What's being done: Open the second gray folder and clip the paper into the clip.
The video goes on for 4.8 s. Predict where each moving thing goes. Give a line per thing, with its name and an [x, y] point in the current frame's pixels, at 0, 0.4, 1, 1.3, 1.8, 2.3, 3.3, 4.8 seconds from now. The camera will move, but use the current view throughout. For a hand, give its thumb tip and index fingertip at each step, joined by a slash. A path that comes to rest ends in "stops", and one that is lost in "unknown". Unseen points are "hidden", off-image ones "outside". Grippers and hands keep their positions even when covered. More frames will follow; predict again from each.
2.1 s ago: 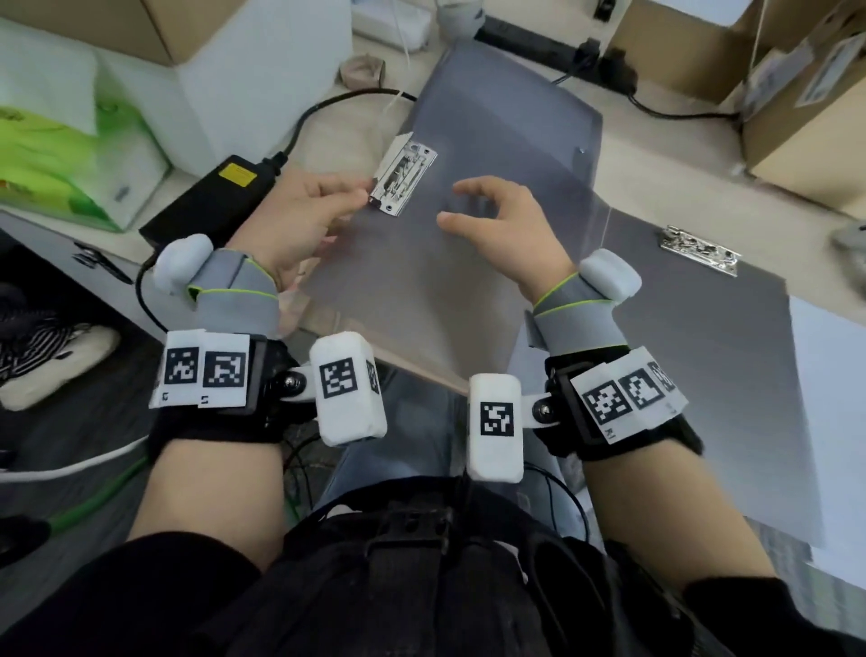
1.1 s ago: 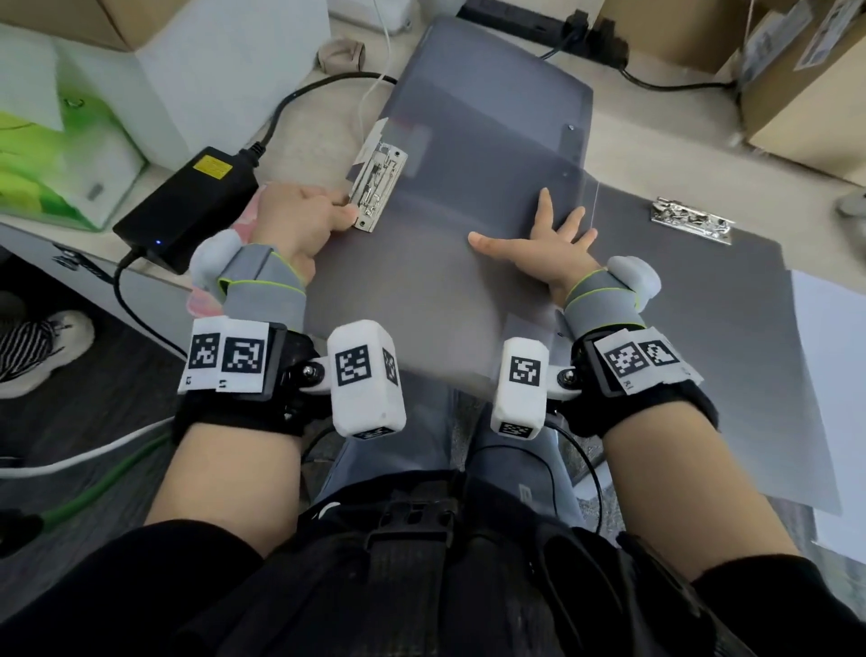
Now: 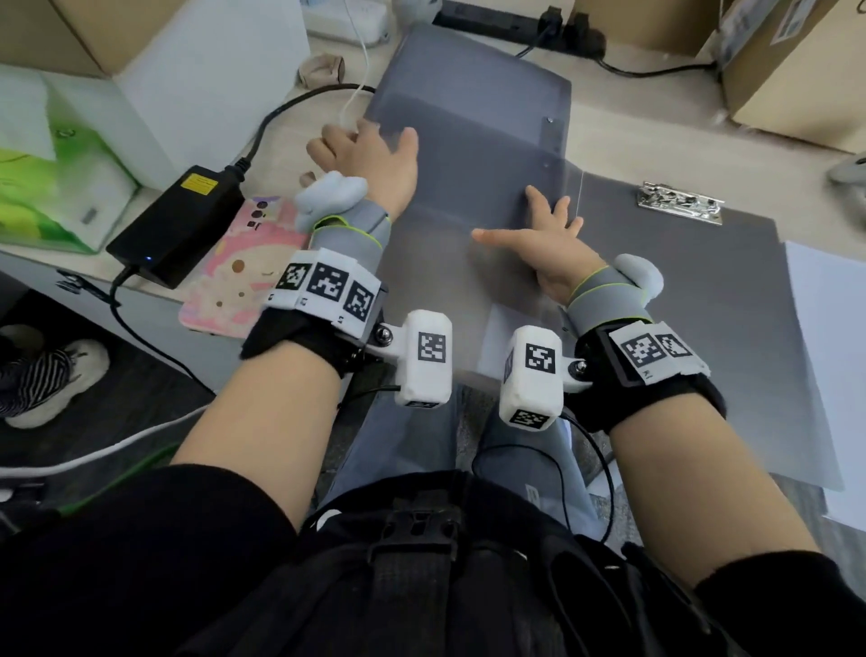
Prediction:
gray folder with metal clips: [548, 291] [563, 273] [563, 273] [553, 275] [557, 273] [568, 270] [563, 270] [567, 282]
white paper sheets: [832, 373] [832, 373] [832, 373] [832, 373] [832, 373] [832, 373] [832, 373] outside
left hand: [397, 135]/[371, 144] [535, 171]/[536, 155] [660, 179]/[645, 199] [649, 175]/[649, 186] [627, 178]/[641, 182] [734, 158]/[737, 157] [738, 229]/[767, 193] outside
right hand: [466, 233]/[526, 189] [579, 212]/[586, 203] [674, 232]/[718, 216] [671, 235]/[716, 219] [671, 235]/[724, 203] [671, 236]/[729, 200] [792, 237]/[790, 225] outside

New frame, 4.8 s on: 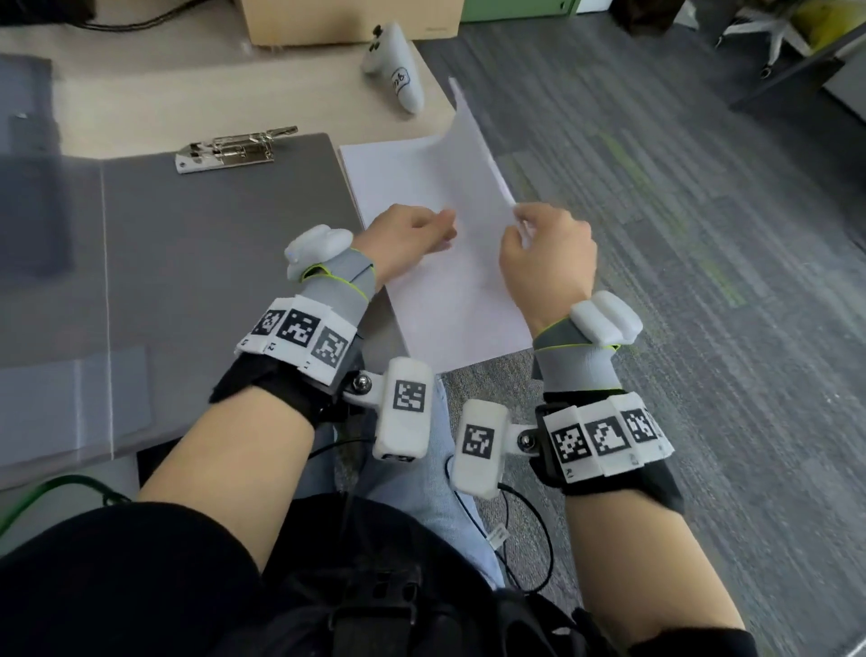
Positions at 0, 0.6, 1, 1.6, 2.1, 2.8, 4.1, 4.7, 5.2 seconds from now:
white paper sheets: [453, 237] [433, 233] [436, 234] [435, 234] [431, 233] [437, 232] [232, 84] [241, 239] [261, 266]
left hand: [449, 211]/[454, 235] [448, 215]/[453, 232] [451, 218]/[454, 236] [447, 220]/[444, 237] [445, 214]/[444, 224] [451, 216]/[455, 225] [63, 102]/[65, 78] [75, 211]/[66, 152] [116, 249]/[147, 216]
right hand: [517, 225]/[514, 211] [445, 235]/[460, 206] [449, 237]/[461, 207] [501, 231]/[527, 218] [433, 248]/[476, 226] [443, 270]/[489, 222] [292, 152]/[289, 149] [332, 219]/[348, 170] [343, 244]/[342, 212]

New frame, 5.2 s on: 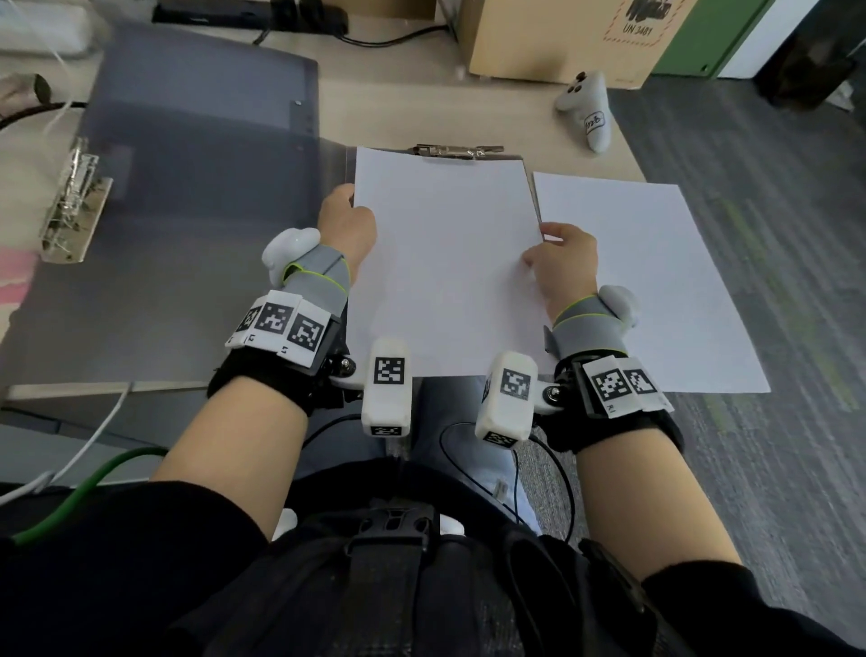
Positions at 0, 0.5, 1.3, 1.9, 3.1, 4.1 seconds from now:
gray folder with metal clips: [311, 251] [311, 251] [311, 251] [311, 251] [330, 221] [330, 239]
left hand: [359, 220]/[380, 198] [352, 223]/[357, 222] [360, 219]/[358, 226] [356, 222]/[362, 224] [401, 182]/[411, 163] [407, 185]/[415, 158]
right hand: [530, 254]/[530, 226] [533, 259]/[530, 251] [531, 250]/[536, 235] [508, 238]/[525, 220] [462, 118]/[459, 135] [403, 139]/[461, 122]

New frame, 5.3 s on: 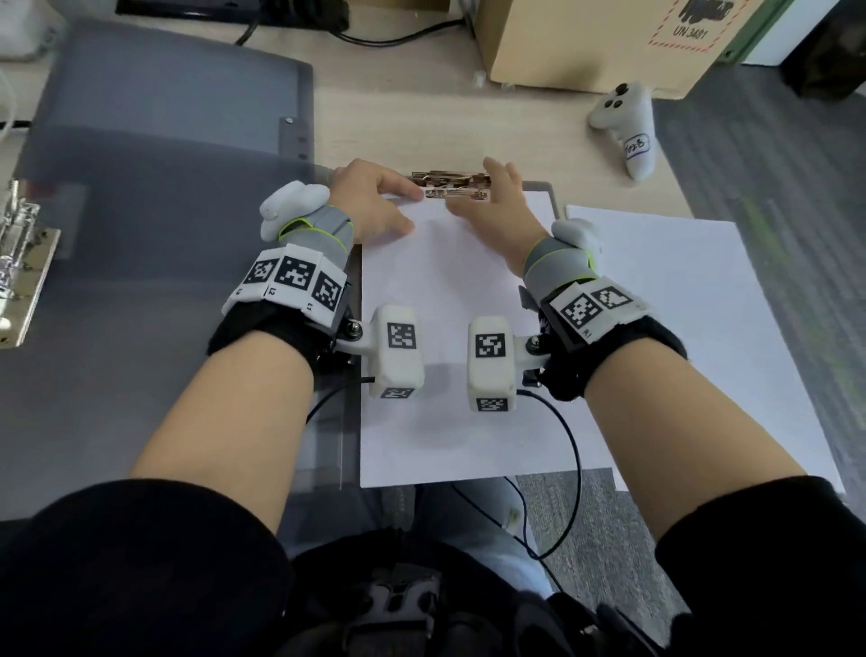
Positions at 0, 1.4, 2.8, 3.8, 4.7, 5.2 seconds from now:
gray folder with metal clips: [338, 318] [289, 303] [289, 303] [289, 303] [396, 281] [457, 281]
white paper sheets: [474, 325] [551, 385] stops
white paper sheets: [710, 339] [661, 324] [731, 192] [395, 223] [264, 294] [310, 278]
left hand: [419, 229]/[432, 198] [589, 314]/[582, 312] [596, 174]/[604, 180] [238, 171]/[234, 192] [30, 335]/[7, 297] [118, 335]/[137, 290]
right hand: [443, 202]/[480, 165] [741, 356]/[782, 351] [773, 285]/[802, 265] [499, 228]/[506, 205] [336, 297]/[335, 285] [378, 285]/[385, 271]

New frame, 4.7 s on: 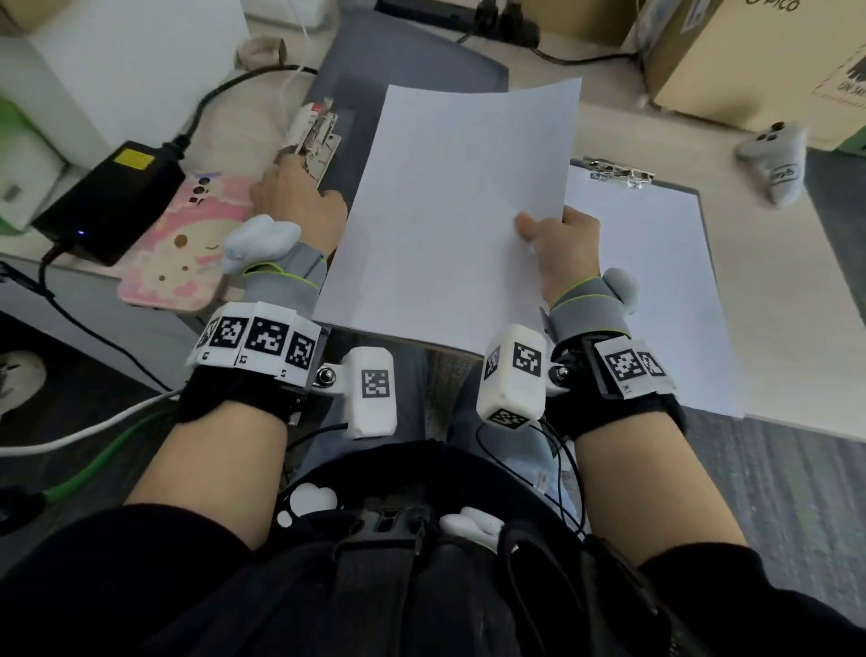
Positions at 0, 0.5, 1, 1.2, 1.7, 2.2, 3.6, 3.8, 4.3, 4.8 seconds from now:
gray folder with metal clips: [521, 257] [578, 268] [589, 266] [591, 266] [592, 270] [596, 262] stops
white paper sheets: [453, 217] [489, 214] [488, 222] [488, 219] [487, 221] [481, 229] stops
left hand: [313, 195]/[298, 170] [367, 209]/[382, 184] [390, 217]/[397, 196] [395, 220]/[396, 197] [404, 226]/[400, 200] [386, 227]/[384, 219] [404, 165]/[414, 140] [405, 174]/[420, 154] [385, 146]/[401, 172] [411, 163]/[386, 209]
right hand: [517, 224]/[515, 218] [551, 224]/[554, 218] [554, 226]/[565, 228] [552, 224]/[558, 220] [540, 224]/[555, 220] [511, 237]/[590, 201] [503, 244]/[576, 230] stops

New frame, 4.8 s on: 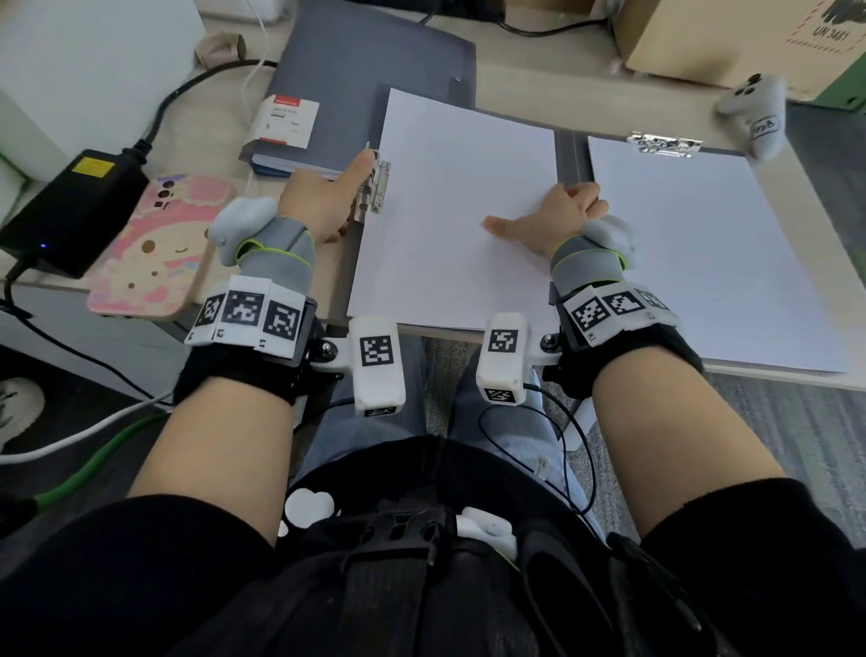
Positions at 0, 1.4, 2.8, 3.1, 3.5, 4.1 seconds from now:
gray folder with metal clips: [579, 230] [577, 220] [651, 245] [653, 234] [629, 187] [486, 98]
white paper sheets: [460, 213] [507, 145] hidden hidden hidden hidden
left hand: [376, 146]/[357, 196] [425, 76]/[483, 82] [577, 238]/[535, 230] [610, 240]/[548, 238] [558, 180]/[544, 170] [392, 95]/[381, 117]
right hand: [483, 220]/[555, 203] [502, 153]/[512, 181] [796, 308]/[794, 297] [746, 297]/[756, 294] [701, 233]/[726, 263] [565, 145]/[593, 147]

